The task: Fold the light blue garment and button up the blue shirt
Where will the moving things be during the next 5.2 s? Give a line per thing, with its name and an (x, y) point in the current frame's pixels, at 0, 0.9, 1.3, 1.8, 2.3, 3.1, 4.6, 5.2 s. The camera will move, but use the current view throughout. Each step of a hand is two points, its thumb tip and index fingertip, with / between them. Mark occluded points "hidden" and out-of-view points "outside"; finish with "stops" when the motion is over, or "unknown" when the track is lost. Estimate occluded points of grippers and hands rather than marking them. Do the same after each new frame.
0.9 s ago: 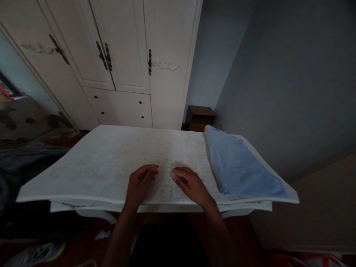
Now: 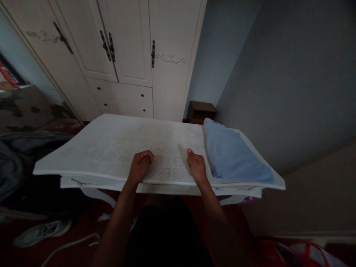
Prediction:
light blue button-up shirt: (232, 154) (232, 154) (232, 154) (232, 154) (232, 154) (232, 154) (137, 63) (149, 133)
left hand: (149, 160)/(151, 164) (152, 163)/(154, 167) (154, 163)/(156, 168) (153, 163)/(159, 166) (153, 162)/(158, 166) (155, 159)/(157, 165) (125, 147)/(98, 130) (132, 128)/(136, 128)
right hand: (188, 150)/(193, 165) (191, 161)/(194, 175) (234, 172)/(237, 187) (269, 147)/(267, 151) (251, 145)/(251, 147) (245, 139)/(246, 137) outside (165, 63)/(165, 52)

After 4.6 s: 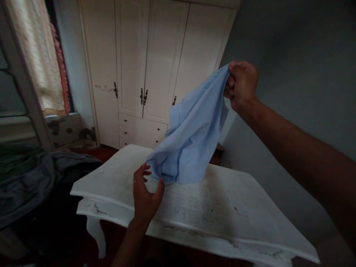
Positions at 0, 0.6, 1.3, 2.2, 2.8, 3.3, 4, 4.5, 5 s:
light blue button-up shirt: (192, 133) (180, 171) (168, 178) (182, 179) (180, 178) (177, 181) (174, 178) (174, 179) (174, 188)
left hand: (161, 179)/(148, 164) (169, 164)/(169, 165) (151, 193)/(144, 188) (150, 146)/(146, 141) (159, 181)/(157, 179) (133, 168)/(130, 165) (166, 190)/(164, 188) (179, 217)/(178, 210) (154, 222)/(155, 222)
right hand: (230, 66)/(226, 72) (200, 128)/(200, 121) (190, 169)/(189, 174) (200, 150)/(199, 146) (188, 199)/(185, 197) (216, 178)/(212, 175) (192, 212)/(193, 215) (192, 208)/(188, 212) (224, 189)/(220, 196)

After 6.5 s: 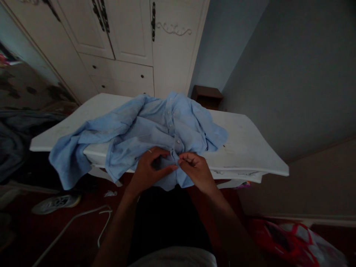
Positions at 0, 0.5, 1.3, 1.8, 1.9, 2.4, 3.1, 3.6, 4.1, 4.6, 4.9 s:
left hand: (174, 166)/(170, 157) (171, 159)/(169, 162) (170, 154)/(168, 148) (173, 158)/(174, 156) (172, 156)/(172, 156) (172, 155)/(175, 158) (178, 153)/(172, 152) (177, 156)/(174, 148) (174, 147)/(177, 144) stops
right hand: (179, 160)/(178, 163) (175, 159)/(176, 162) (176, 155)/(179, 161) (174, 154)/(175, 161) (174, 155)/(175, 159) (180, 148)/(177, 149) (185, 147)/(186, 141) (176, 148)/(174, 152) (176, 147)/(181, 150) (181, 146)/(182, 151) (180, 144)/(180, 150)

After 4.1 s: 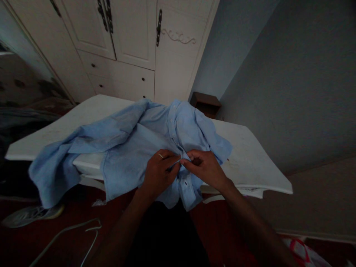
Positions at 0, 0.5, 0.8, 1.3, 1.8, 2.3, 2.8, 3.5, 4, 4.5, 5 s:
left hand: (180, 161)/(182, 158) (179, 160)/(185, 158) (177, 160)/(184, 158) (175, 159)/(182, 157) (180, 163)/(180, 161) (179, 161)/(180, 165) (178, 162)/(183, 166) (182, 162)/(180, 166) (180, 161)/(180, 169) stops
right hand: (182, 162)/(186, 165) (187, 160)/(187, 167) (186, 158)/(185, 164) (183, 161)/(187, 165) (181, 159)/(180, 162) (182, 158)/(179, 156) (182, 160)/(183, 158) (181, 158)/(182, 157) (180, 158)/(182, 158) stops

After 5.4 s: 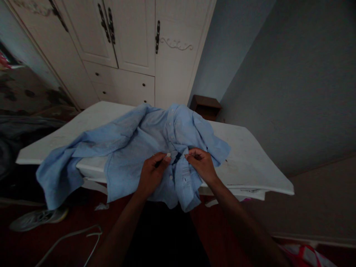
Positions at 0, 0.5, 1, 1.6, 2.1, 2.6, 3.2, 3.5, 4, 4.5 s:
left hand: (171, 158)/(171, 166) (171, 155)/(164, 162) (178, 153)/(173, 152) (176, 149)/(174, 153) (178, 149)/(176, 154) (176, 148)/(176, 154) (171, 147)/(170, 153) (169, 150)/(164, 146) (174, 142)/(168, 144) (177, 137)/(175, 141)
right hand: (185, 156)/(188, 159) (189, 155)/(185, 146) (178, 149)/(177, 152) (178, 146)/(178, 148) (181, 146)/(180, 149) (179, 147)/(178, 148) (187, 138)/(191, 141) (190, 147)/(191, 147) (177, 141)/(178, 143) (184, 139)/(184, 140)

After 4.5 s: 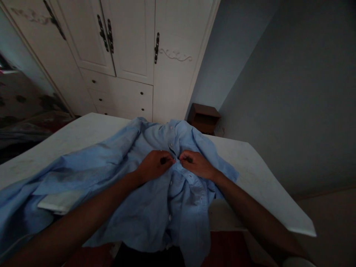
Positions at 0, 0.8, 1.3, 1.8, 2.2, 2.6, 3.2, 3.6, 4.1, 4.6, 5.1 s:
left hand: (173, 161)/(171, 165) (173, 162)/(175, 164) (175, 163)/(176, 166) (172, 162)/(176, 166) (171, 163)/(174, 167) (172, 162)/(174, 166) (169, 162)/(165, 168) (175, 150)/(172, 153) (180, 148)/(178, 148) (177, 148)/(176, 151) (175, 150)/(174, 153)
right hand: (181, 162)/(181, 164) (180, 163)/(178, 166) (179, 161)/(178, 165) (177, 161)/(176, 165) (177, 163)/(174, 165) (177, 161)/(175, 165) (195, 165)/(198, 167) (179, 150)/(179, 151) (181, 144)/(182, 148) (182, 144)/(184, 148) (179, 148)/(177, 146)

